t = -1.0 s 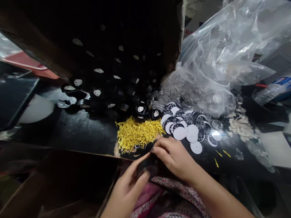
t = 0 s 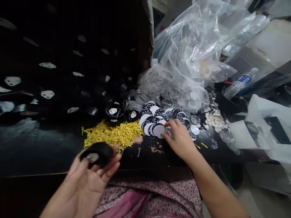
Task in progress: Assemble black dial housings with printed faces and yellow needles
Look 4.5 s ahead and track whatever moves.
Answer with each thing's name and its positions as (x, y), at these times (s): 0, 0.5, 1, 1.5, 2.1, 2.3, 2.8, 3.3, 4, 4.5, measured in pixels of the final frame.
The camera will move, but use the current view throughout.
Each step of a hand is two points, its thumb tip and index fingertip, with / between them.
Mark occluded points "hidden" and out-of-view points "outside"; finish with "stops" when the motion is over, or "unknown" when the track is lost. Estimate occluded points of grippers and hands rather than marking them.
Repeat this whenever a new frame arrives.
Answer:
black dial housing: hidden (130, 147) (131, 146) (140, 148) (142, 151) (141, 156) (120, 159) (125, 148) (133, 147) (132, 154)
printed dial face: (166, 131) (159, 127) (145, 142) (143, 148) (145, 152) (142, 157) (121, 159) (126, 149) (134, 148) (135, 150)
yellow needle: hidden hidden hidden hidden hidden hidden hidden hidden (135, 152) (134, 159)
right hand: (164, 134)/(164, 127) (165, 124)/(163, 125) (148, 145)/(147, 141) (145, 143)/(149, 142) (145, 145)/(152, 145) (145, 154)/(148, 148) (138, 135)/(142, 134) (137, 143)/(142, 144) (140, 150)/(141, 155) (140, 156)/(144, 165)

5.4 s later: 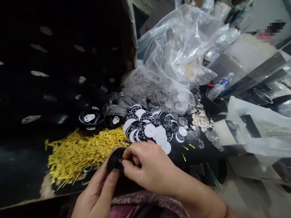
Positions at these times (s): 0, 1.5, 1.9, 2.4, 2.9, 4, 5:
black dial housing: (117, 161) outside hidden hidden hidden hidden hidden
black dial housing: (90, 117) (90, 117) (87, 116) (88, 165) (116, 157) (101, 173) (116, 157)
printed dial face: hidden hidden hidden (150, 135) (128, 160) (102, 174) (116, 159)
yellow needle: (120, 161) outside hidden hidden hidden hidden hidden
left hand: (120, 168)/(120, 155) outside/(13, 210) (91, 116)/(81, 105) (90, 156)/(94, 145) (103, 159)/(112, 144) (98, 176)/(101, 161) (116, 165)/(115, 149)
right hand: (125, 162)/(125, 165) (117, 153)/(118, 159) (132, 160)/(131, 163) (151, 135)/(147, 131) (131, 153)/(132, 154) (127, 143)/(130, 144) (122, 163)/(124, 168)

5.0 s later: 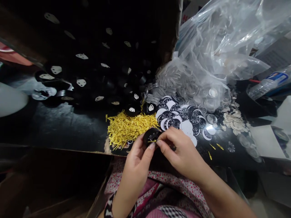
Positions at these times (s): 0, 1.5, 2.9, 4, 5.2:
black dial housing: (132, 109) (132, 109) (132, 109) (137, 134) (158, 150)
printed dial face: hidden hidden hidden (174, 128) (160, 151)
right hand: (158, 142)/(160, 146) (206, 112)/(199, 104) (152, 138)/(150, 141) (178, 125)/(172, 120) (165, 149)/(162, 142)

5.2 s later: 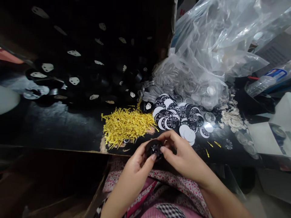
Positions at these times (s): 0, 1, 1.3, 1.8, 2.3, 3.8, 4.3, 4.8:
black dial housing: (154, 149) (141, 133) (148, 137) (148, 142) (150, 138) (158, 131) (158, 141) (100, 182)
printed dial face: (156, 150) (141, 133) (149, 138) hidden hidden (159, 131) hidden hidden
yellow needle: hidden (146, 140) (149, 141) hidden hidden (158, 130) hidden hidden
clear plastic dial cover: hidden hidden hidden hidden hidden (163, 123) (159, 141) hidden
left hand: (154, 151)/(155, 140) (139, 135)/(139, 124) (151, 141)/(149, 130) (151, 144)/(151, 134) (146, 141)/(148, 134) (149, 130)/(157, 128) (161, 143)/(161, 129) (104, 177)/(106, 162)
right hand: (161, 147)/(158, 140) (153, 140)/(153, 144) (155, 140)/(155, 145) (156, 145)/(159, 155) (157, 138)/(157, 141) (170, 122)/(163, 113) (160, 123)/(159, 134) (162, 132)/(160, 139)

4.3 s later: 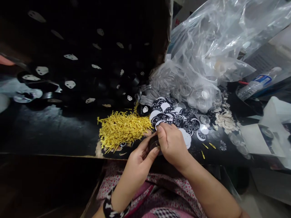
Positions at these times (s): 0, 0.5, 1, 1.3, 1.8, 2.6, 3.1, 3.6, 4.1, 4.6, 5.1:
black dial housing: (154, 144) (94, 189) hidden hidden hidden hidden hidden hidden hidden hidden hidden
black dial housing: (106, 107) (106, 107) (100, 108) (101, 131) (139, 150) (146, 140) (144, 154) (136, 139) (140, 138) (140, 143) (144, 141)
printed dial face: hidden hidden hidden (170, 125) (169, 124) (148, 141) (146, 156) (137, 141) (140, 139) (143, 139) (145, 139)
left hand: (158, 146)/(157, 132) (98, 184)/(100, 168) (107, 103)/(106, 97) (100, 126)/(99, 118) (129, 142)/(141, 138) (144, 143)/(145, 134) (145, 156)/(145, 145) (131, 140)/(132, 132) (140, 141)/(137, 129) (144, 147)/(142, 139) (145, 149)/(143, 138)
right hand: (156, 126)/(155, 137) (158, 135)/(157, 142) (161, 137)/(159, 132) (168, 128)/(167, 118) (170, 121)/(169, 122) (152, 137)/(150, 135) (154, 151)/(151, 146) (146, 136)/(149, 138) (147, 142)/(146, 146) (148, 147)/(152, 154) (149, 144)/(147, 145)

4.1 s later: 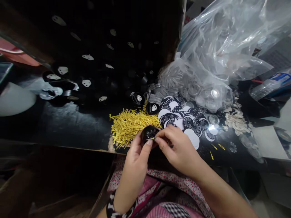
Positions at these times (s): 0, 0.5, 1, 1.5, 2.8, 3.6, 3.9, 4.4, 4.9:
black dial housing: (150, 135) (151, 139) (155, 137) (155, 135) (161, 147) hidden hidden hidden hidden
black dial housing: hidden hidden hidden hidden hidden hidden (95, 102) (122, 139) (147, 138)
printed dial face: hidden hidden hidden hidden hidden hidden (175, 127) (174, 126) (166, 133)
left hand: (150, 137)/(147, 126) (155, 144)/(153, 136) (155, 146)/(153, 135) (149, 137)/(149, 131) (166, 149)/(165, 136) (108, 101)/(101, 92) (105, 105)/(91, 100) (114, 134)/(122, 129) (141, 135)/(148, 129)
right hand: (157, 139)/(156, 143) (159, 143)/(162, 151) (159, 141)/(157, 142) (184, 102)/(181, 101) (164, 124)/(165, 140) (154, 145)/(155, 150) (174, 130)/(174, 121) (173, 129)/(173, 120) (168, 133)/(163, 125)

